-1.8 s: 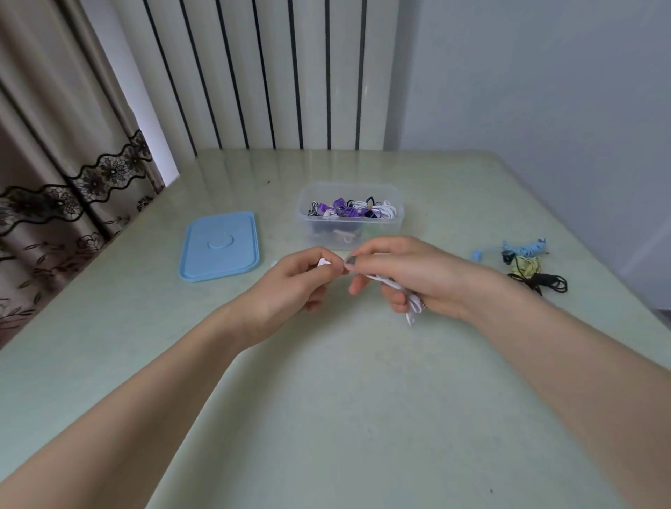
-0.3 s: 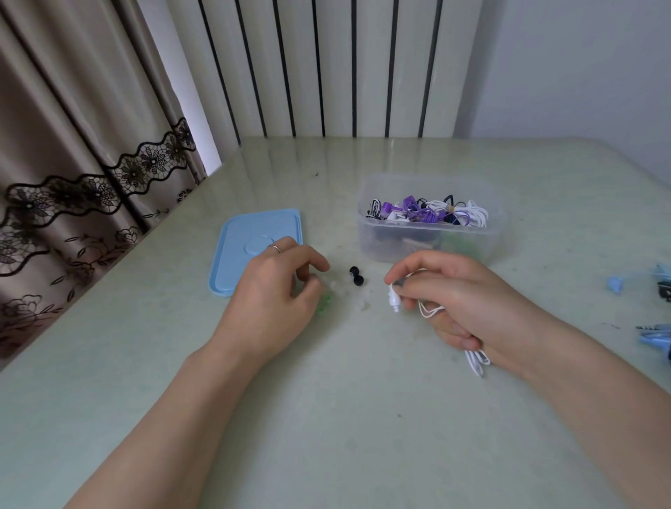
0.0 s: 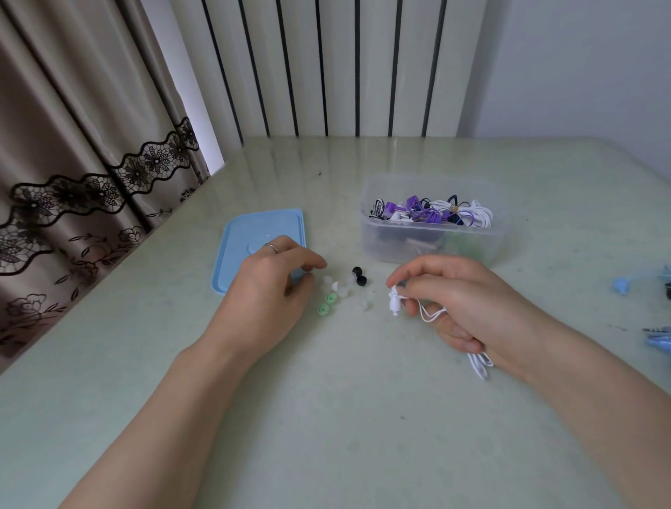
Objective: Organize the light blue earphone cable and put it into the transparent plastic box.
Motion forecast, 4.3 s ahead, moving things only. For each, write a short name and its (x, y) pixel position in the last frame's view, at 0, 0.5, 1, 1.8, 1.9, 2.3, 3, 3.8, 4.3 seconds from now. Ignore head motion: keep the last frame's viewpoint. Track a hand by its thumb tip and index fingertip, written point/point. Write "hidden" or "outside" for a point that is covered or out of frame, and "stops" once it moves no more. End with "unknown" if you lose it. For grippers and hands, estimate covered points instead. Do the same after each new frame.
white earphones: (446, 325) (445, 325) (445, 324) (443, 322) (444, 321) (472, 319) (499, 341) (493, 331) (492, 328)
white ear tip: (335, 285) (335, 285) hidden hidden hidden (396, 283) (424, 302) (423, 297) (427, 293)
left hand: (302, 273)/(323, 268) (317, 275)/(322, 276) (324, 272)/(336, 273) (330, 257)/(334, 266) (330, 251)/(334, 262) (401, 287)/(410, 292) (415, 302)/(414, 306) (414, 301)/(427, 302) (423, 296)/(432, 297)
right hand: (403, 287)/(392, 290) (402, 289)/(393, 293) (404, 290)/(394, 293) (403, 288)/(394, 292) (405, 288)/(396, 290) (428, 272)/(419, 275) (460, 279)/(450, 280) (443, 292)/(438, 288) (446, 292)/(450, 295)

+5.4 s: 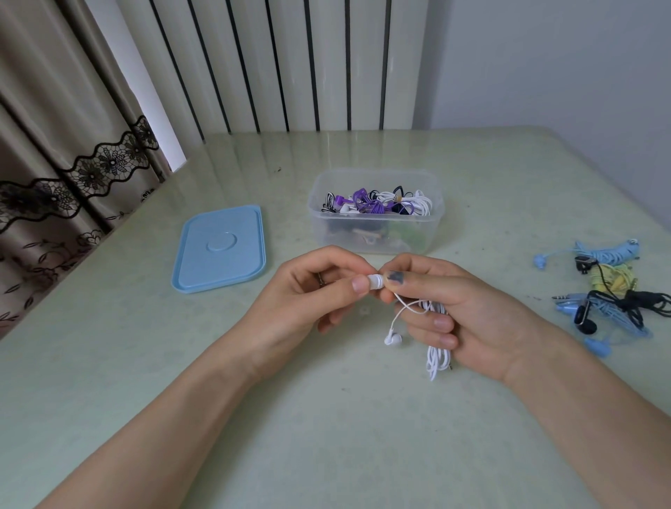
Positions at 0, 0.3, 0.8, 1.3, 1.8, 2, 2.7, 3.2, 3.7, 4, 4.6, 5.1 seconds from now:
white earphones: (432, 320) (432, 321) (434, 315) (425, 313) (415, 316) (415, 316) (420, 316) (426, 321) stops
white ear tip: (372, 281) (373, 281) (382, 257) (381, 255) hidden hidden hidden hidden hidden hidden hidden (397, 327)
left hand: (364, 282)/(374, 281) (364, 283)/(375, 281) (393, 323)/(378, 304) (373, 291)/(370, 292) (360, 270)/(360, 281) (356, 270)/(364, 283) (350, 284)/(360, 283) (356, 290)/(356, 293) (357, 287)/(354, 285) (357, 285)/(351, 279) (361, 291)/(364, 284) (360, 290)/(364, 279)
right hand: (383, 286)/(383, 289) (381, 286)/(384, 288) (401, 266)/(395, 268) (393, 264)/(375, 238) (372, 284)/(373, 283) (373, 283)/(374, 282) (374, 277)/(381, 284) (389, 277)/(385, 259) (383, 276)/(376, 273) (380, 279)/(375, 277) (382, 282)/(382, 283) (380, 284)/(381, 284)

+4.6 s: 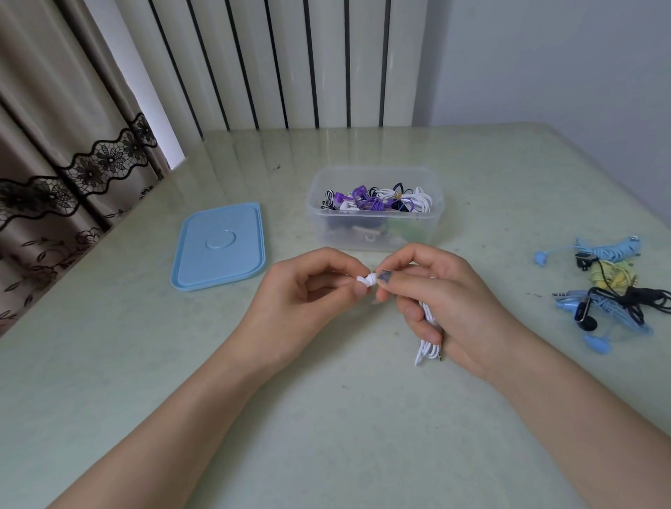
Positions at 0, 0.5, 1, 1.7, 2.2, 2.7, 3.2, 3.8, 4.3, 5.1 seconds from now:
white earphones: (428, 315) (428, 318) (428, 318) (429, 319) (428, 318) (428, 318) (427, 321) (425, 320) (402, 260) (376, 200)
left hand: (361, 288)/(364, 281) (360, 287)/(363, 276) (362, 282)/(369, 274) (367, 278)/(369, 279) (369, 278)/(365, 274) (361, 275)/(361, 275) (358, 278)/(359, 282) (358, 276)/(359, 276) (347, 231)/(346, 238) (343, 182)/(355, 172)
right hand: (382, 279)/(382, 280) (380, 281)/(381, 281) (386, 279)/(384, 281) (385, 281)/(383, 284) (382, 281)/(365, 284) (381, 281)/(377, 285) (379, 285)/(374, 287) (377, 281)/(366, 286) (374, 224)/(365, 218) (395, 177)/(370, 190)

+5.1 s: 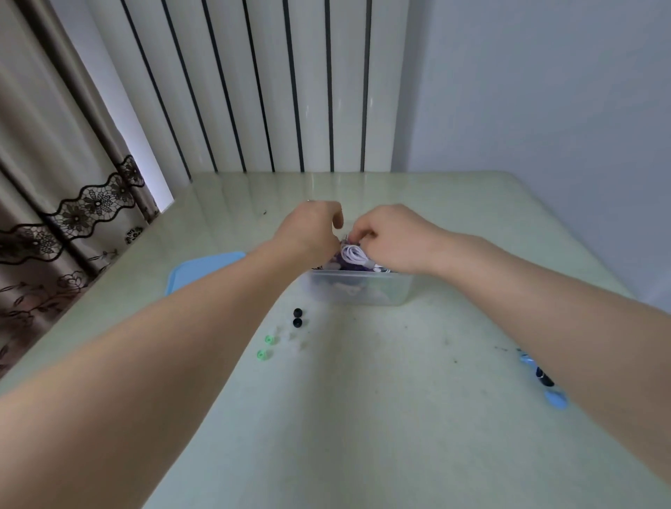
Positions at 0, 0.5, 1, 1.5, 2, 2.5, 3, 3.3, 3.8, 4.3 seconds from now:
black earphones: (544, 377) (544, 377) (544, 377) (548, 389) (415, 355) (384, 352) (371, 383) (368, 386) (365, 385) (369, 380)
light blue earphones: (543, 380) (543, 380) (543, 380) (557, 399) (478, 392) stops
black ear tip: (298, 322) (298, 322) (298, 322) (298, 322) (298, 322) (298, 322) (298, 322) (303, 322) (313, 321) (324, 320)
left hand: (326, 237)/(338, 227) (338, 238)/(347, 244) (435, 335)/(440, 323) (406, 363)/(412, 353) (387, 325)/(398, 323) (327, 338)/(348, 353) (255, 317)/(280, 302) (296, 323)/(303, 319) (292, 321)/(300, 318) (317, 326)/(318, 326)
right hand: (373, 238)/(351, 248) (417, 231)/(380, 232) (575, 355)/(536, 325) (519, 349)/(517, 356) (404, 282)/(401, 277) (359, 292)/(351, 285) (347, 319)/(330, 309) (343, 322)/(334, 312) (338, 326)/(337, 317) (340, 316)/(337, 312)

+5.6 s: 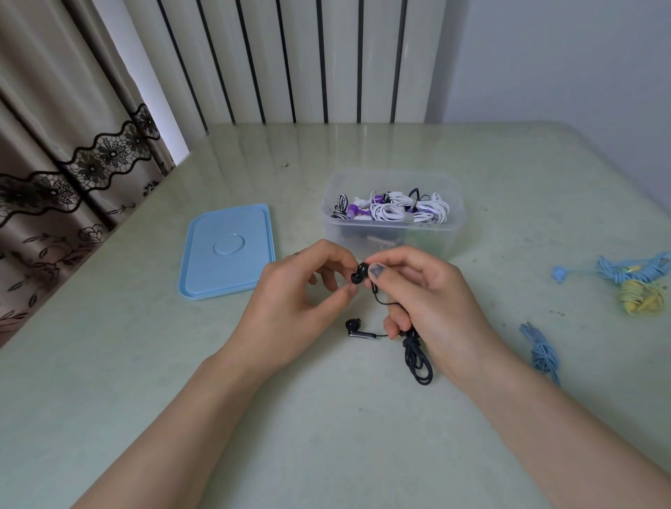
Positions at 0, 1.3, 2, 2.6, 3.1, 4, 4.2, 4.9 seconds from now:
black earphones: (410, 338) (418, 338) (418, 330) (403, 328) (408, 325) (390, 296) (391, 296) (393, 304)
black ear tip: (356, 278) (365, 281) (376, 262) (375, 270) (383, 264) hidden hidden hidden
black ear tip: (326, 270) (326, 270) (326, 270) (326, 270) (326, 270) (326, 270) (326, 266) (357, 268)
left hand: (352, 288)/(354, 274) (361, 287)/(369, 271) (350, 304)/(355, 289) (355, 286)/(353, 295) (349, 312)/(360, 297) (316, 260)/(325, 249) (320, 268)/(330, 262) (352, 274)/(351, 270)
right hand: (374, 269)/(366, 269) (377, 273)/(375, 281) (390, 260)/(377, 257) (376, 282)/(372, 267) (380, 301)/(376, 257) (359, 275)/(356, 249) (367, 271)/(359, 253) (373, 265)/(364, 252)

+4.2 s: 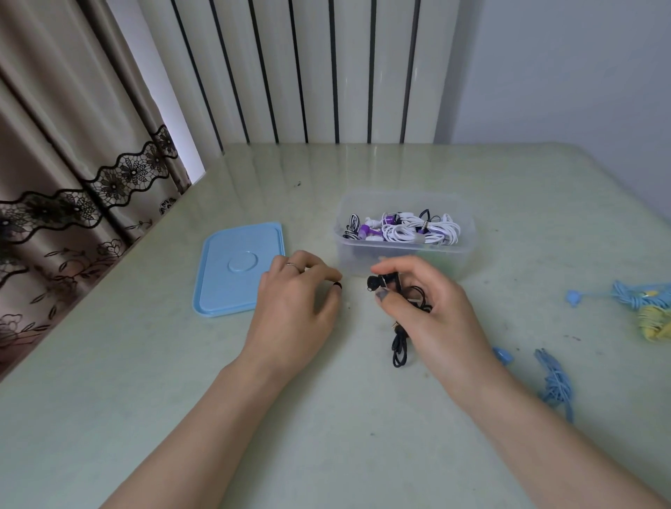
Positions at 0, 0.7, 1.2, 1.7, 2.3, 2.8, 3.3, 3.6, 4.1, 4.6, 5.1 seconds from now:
black earphones: (404, 317) (405, 326) (405, 330) (404, 334) (405, 335) (404, 336) (407, 333) (410, 337) (404, 340) (402, 342) (400, 345)
black ear tip: (338, 285) (369, 289) (366, 287) (368, 287) (370, 289) (369, 292) (373, 285) hidden hidden hidden hidden
left hand: (332, 287)/(341, 280) (364, 294)/(364, 290) (359, 294)/(362, 290) (360, 292)/(365, 285) (362, 292)/(368, 285) (360, 292)/(355, 291) (360, 287)/(364, 289) (365, 287)/(370, 286) (369, 289)/(368, 288) (372, 294)/(372, 293) (367, 304)/(362, 309)
right hand: (379, 291)/(372, 274) (386, 286)/(377, 273) (382, 290)/(378, 277) (381, 293)/(378, 280) (380, 297)/(378, 285) (377, 301)/(374, 287) (384, 292)/(375, 283) (382, 293)/(376, 277) (380, 294)/(372, 285) (374, 313)/(375, 288) (386, 317)/(372, 290)

